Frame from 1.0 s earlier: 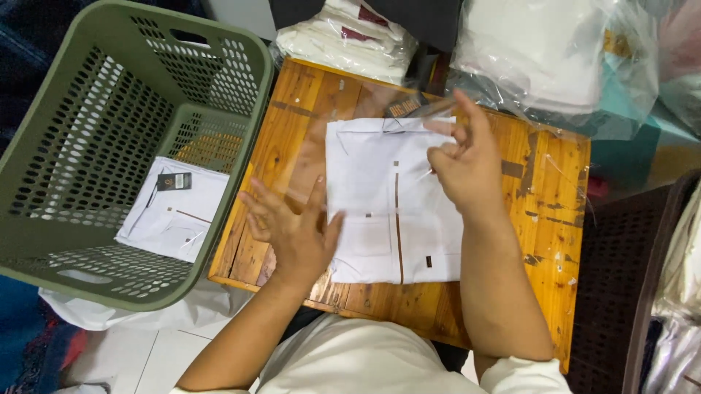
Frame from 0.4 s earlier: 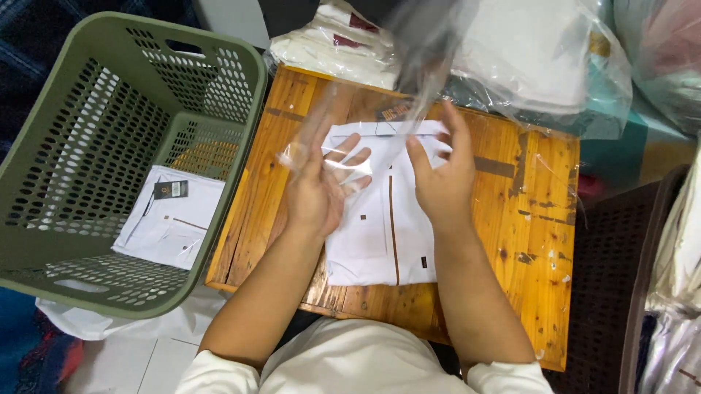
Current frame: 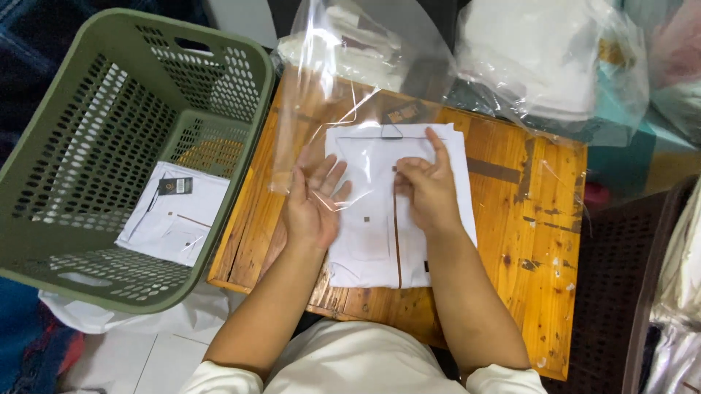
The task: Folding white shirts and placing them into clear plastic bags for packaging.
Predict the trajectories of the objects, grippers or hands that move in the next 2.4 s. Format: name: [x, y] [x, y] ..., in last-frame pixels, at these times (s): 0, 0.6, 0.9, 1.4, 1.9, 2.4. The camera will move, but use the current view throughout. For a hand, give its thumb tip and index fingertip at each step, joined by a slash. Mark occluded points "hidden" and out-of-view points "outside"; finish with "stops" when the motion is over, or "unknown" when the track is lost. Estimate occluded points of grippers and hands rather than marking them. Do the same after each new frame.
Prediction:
clear plastic bag: [359, 98] [337, 144] [333, 143] [337, 147] stops
left hand: [295, 168]/[314, 161] [349, 226]/[348, 194] [348, 217]/[347, 205] [348, 212]/[348, 207] [350, 205]/[352, 204] [355, 211]/[355, 205]
right hand: [398, 165]/[428, 131] [396, 157]/[419, 112] [436, 155]/[463, 128] [438, 193]/[477, 169] [414, 204]/[429, 180] [421, 199]/[423, 175]

